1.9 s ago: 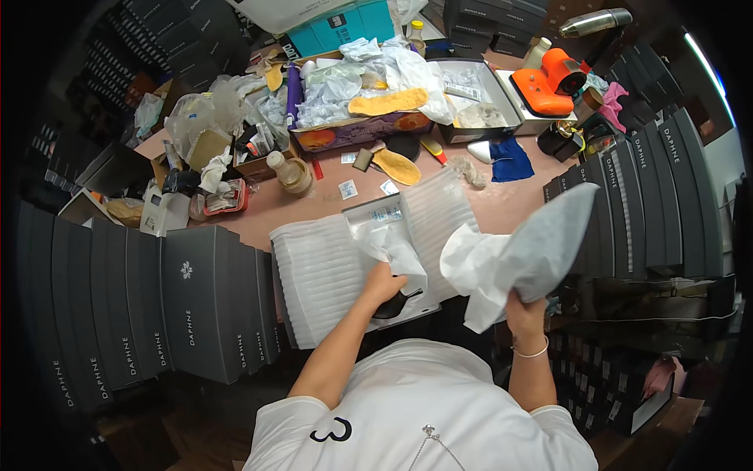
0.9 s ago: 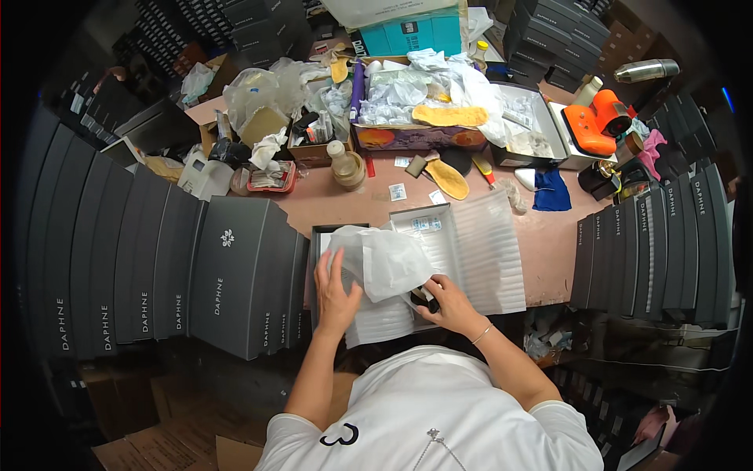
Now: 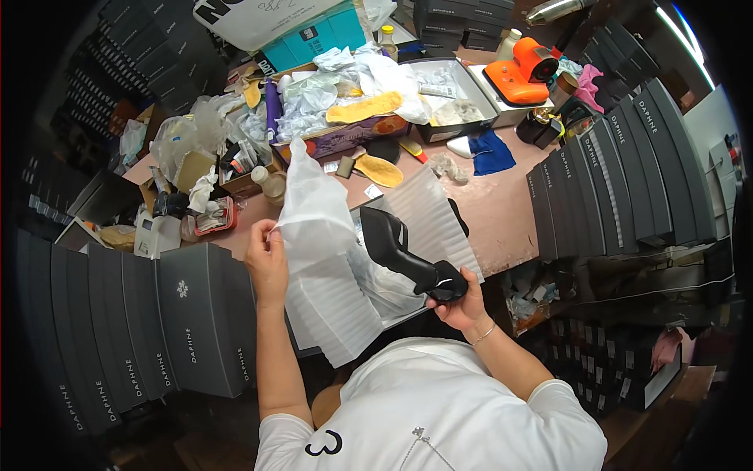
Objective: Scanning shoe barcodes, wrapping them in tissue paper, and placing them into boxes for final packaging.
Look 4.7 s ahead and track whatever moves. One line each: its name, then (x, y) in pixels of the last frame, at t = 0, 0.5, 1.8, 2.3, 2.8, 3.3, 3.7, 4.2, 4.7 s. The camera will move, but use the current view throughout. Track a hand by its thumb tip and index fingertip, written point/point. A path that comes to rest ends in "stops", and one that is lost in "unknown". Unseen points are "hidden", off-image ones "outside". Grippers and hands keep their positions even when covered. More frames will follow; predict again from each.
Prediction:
black pointed high-heel shoe: (409, 257) (425, 255) (510, 211) (523, 197) (346, 310) (378, 250) (374, 254) hidden hidden
white fabric shoe bag: (314, 212) (346, 201) (503, 233) (516, 221) (338, 301) (375, 238) (370, 245) hidden hidden
gray Daphne shoebox lid: (298, 295) (298, 295) (298, 295) (298, 295) (298, 295) (298, 295) (298, 295) (296, 285) (389, 258)
white ribbed foam sheet: (382, 277) (382, 277) (420, 241) (402, 247) (411, 241) (411, 241) (411, 241) (377, 261) hidden
left hand: (277, 229)/(276, 227) (336, 217)/(331, 218) (393, 318)/(393, 305) (408, 278)/(400, 258) (328, 309)/(320, 281) (377, 242)/(350, 229) (396, 254)/(390, 250) (334, 317)/(321, 310) (372, 291)/(353, 279)
right hand: (465, 265)/(435, 270) (483, 273)/(462, 277) (477, 226)/(480, 211) (491, 207)/(502, 193) (414, 319)/(399, 309) (393, 274)/(386, 250) (412, 306)/(404, 290) (372, 278)/(366, 250) (414, 250)/(419, 251)

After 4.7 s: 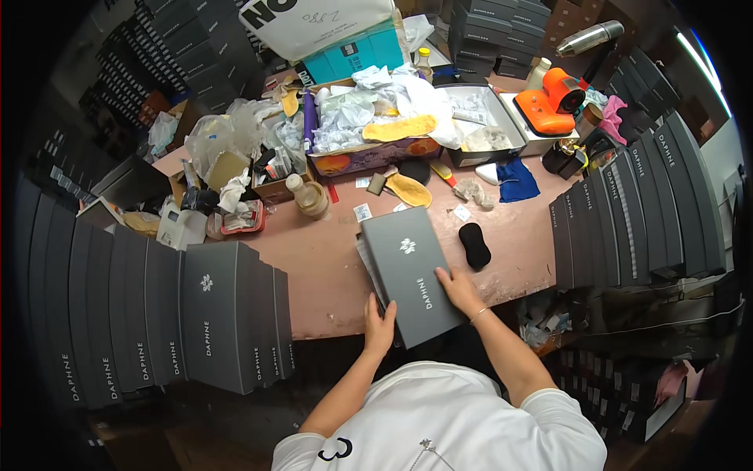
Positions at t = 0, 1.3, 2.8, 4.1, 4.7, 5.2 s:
gray shoebox base: (406, 283) (712, 219) hidden hidden hidden hidden
gray Daphne shoebox lid: (414, 276) (730, 207) hidden hidden hidden hidden
gray shoebox base: hidden hidden (237, 345) (393, 274) stops
gray Daphne shoebox lid: (212, 316) (212, 316) (211, 321) (305, 281) stops
white ribbed foam sheet: hidden hidden hidden (391, 276) (338, 276) (329, 280)
left hand: (393, 305)/(376, 293) (702, 255)/(685, 205) (200, 348)/(186, 345) (345, 313)/(340, 303) (363, 281)/(360, 272) (333, 300)/(333, 288)

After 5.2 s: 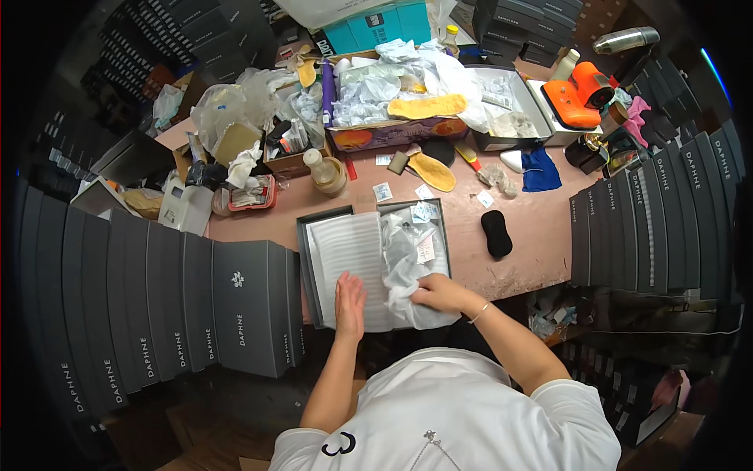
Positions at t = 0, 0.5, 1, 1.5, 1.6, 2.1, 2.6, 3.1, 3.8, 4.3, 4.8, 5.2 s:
white ribbed foam sheet: (353, 271) (371, 284) stops
black pointed high-heel shoe: (406, 277) (378, 303) (376, 304) (455, 207) (436, 234) (392, 310) (393, 330) (402, 331) (371, 317) (383, 326) (395, 339) (397, 337)
white fabric shoe bag: (408, 278) (381, 299) (369, 311) (340, 227) (328, 234) (326, 257) stops
translucent plastic shoe insert: hidden hidden hidden hidden hidden (384, 290) (383, 316) (395, 321) (395, 257) stops
white paper toe insert: hidden hidden hidden hidden hidden hidden hidden hidden (392, 305) (410, 250) stops
left hand: (350, 286)/(348, 272) (353, 296)/(361, 284) (315, 273)/(344, 269) (341, 267)/(329, 260) (338, 263)/(323, 251) (364, 289)/(404, 297) (361, 312)/(398, 304) (366, 310)/(396, 304) (344, 305)/(375, 299) (346, 310)/(372, 294) (364, 282)/(374, 280) (350, 282)/(363, 281)
right hand: (411, 296)/(414, 295) (384, 290)/(384, 280) (427, 308)/(417, 278) (479, 235)/(483, 226) (477, 255)/(479, 238) (398, 303)/(390, 285) (392, 325)/(377, 288) (402, 332)/(384, 293) (408, 310)/(408, 301) (352, 314)/(350, 307) (380, 354)/(381, 328) (360, 343)/(376, 333)

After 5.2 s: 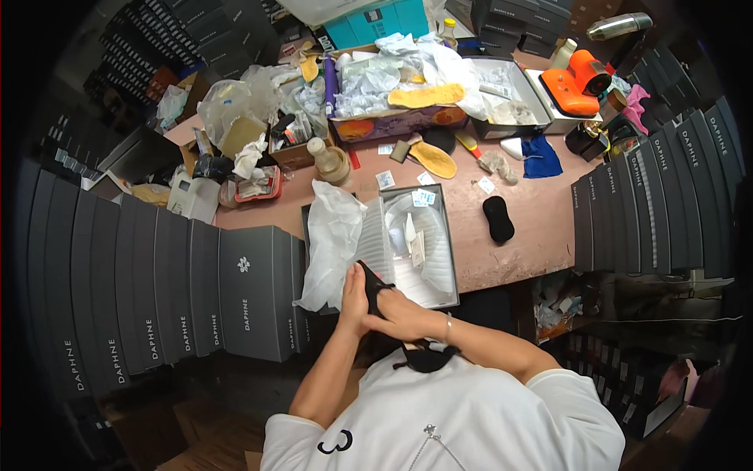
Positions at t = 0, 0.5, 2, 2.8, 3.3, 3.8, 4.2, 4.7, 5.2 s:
white ribbed foam sheet: (374, 238) (374, 238) (374, 238) (374, 238) (374, 238) (374, 238) (377, 243) (390, 254) (464, 228)
black pointed high-heel shoe: (400, 320) (401, 313) (385, 293) (381, 295) (394, 298) (351, 264) (327, 264) stops
translucent plastic shoe insert: (398, 240) (398, 240) (398, 240) (401, 248) (380, 278) (347, 248) (325, 247) stops
white paper toe insert: (411, 232) (412, 233) (379, 280) (368, 277) hidden hidden hidden hidden hidden
left hand: (353, 265)/(366, 265) (373, 297)/(408, 295) (376, 279)/(397, 285) (363, 288)/(388, 285) (374, 289)/(399, 285) (332, 266)/(346, 261) (419, 274)/(427, 274) (424, 262)/(408, 256) (487, 306)/(492, 286)
right hand: (363, 324)/(380, 316) (413, 261)/(411, 254) (406, 291)/(401, 278) (399, 267)/(396, 243) (392, 287)/(381, 264) (404, 245)/(405, 198) (420, 255)/(418, 237) (455, 239)/(451, 236) (417, 267)/(406, 251)

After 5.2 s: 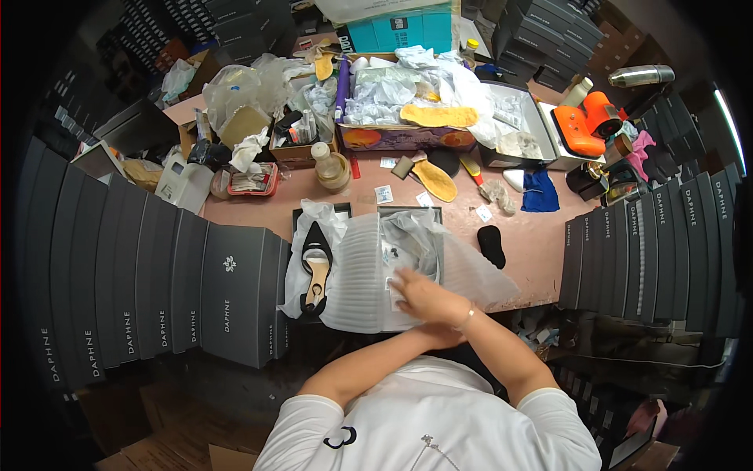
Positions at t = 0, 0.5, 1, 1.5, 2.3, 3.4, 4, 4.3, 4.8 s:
black pointed high-heel shoe: hidden (420, 263) (373, 284) (359, 298) (435, 262) (375, 315) stops
white fabric shoe bag: (412, 245) (420, 266) (374, 291) (335, 284) (333, 255) (416, 251) stops
left hand: (469, 333)/(476, 314) (385, 285)/(405, 281) (367, 276)/(378, 272) (349, 287)/(340, 269) (237, 241)/(242, 220) (343, 296)/(382, 296) (343, 301)/(381, 297) (339, 306)/(378, 308) (343, 311)/(364, 304)
right hand: (405, 288)/(397, 270) (429, 241)/(430, 220) (402, 266)/(401, 263) (405, 315)/(395, 289) (462, 271)/(450, 258) (380, 303)/(368, 285) (381, 309)/(366, 284) (380, 319)/(362, 275) (369, 324)/(358, 281)

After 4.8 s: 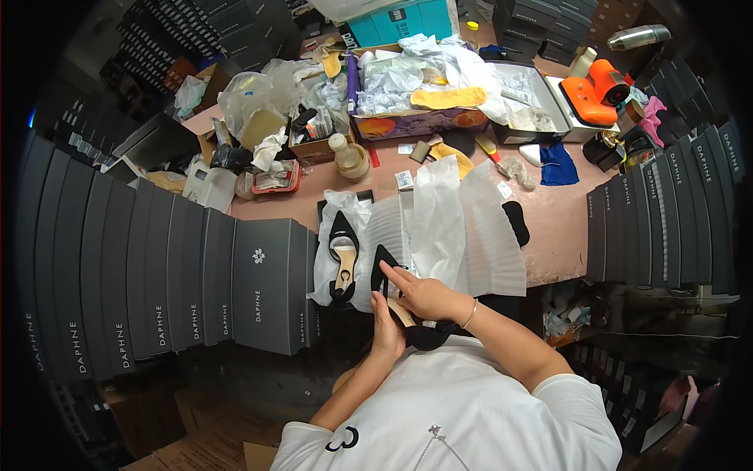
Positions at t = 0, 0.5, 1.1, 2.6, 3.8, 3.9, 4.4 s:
black pointed high-heel shoe: (402, 301) (406, 292) (398, 285) (404, 320) (403, 304) (389, 293) (395, 304)
white paper toe insert: hidden hidden (426, 238) (426, 238) (418, 235) (421, 242) (389, 290)
translucent plastic shoe insert: hidden hidden (389, 268) (430, 258) hidden hidden hidden
left hand: (371, 293)/(392, 286) (379, 286)/(392, 280) (365, 273)/(399, 273) (370, 265)/(381, 267) (377, 296)/(408, 290) (364, 287)/(397, 281) (385, 295)/(398, 295)
right hand: (398, 304)/(384, 262) (402, 292)/(389, 258) (408, 279)/(404, 270) (380, 329)/(380, 316) (421, 242)/(421, 230) (429, 243)/(429, 235) (428, 252)/(424, 245)

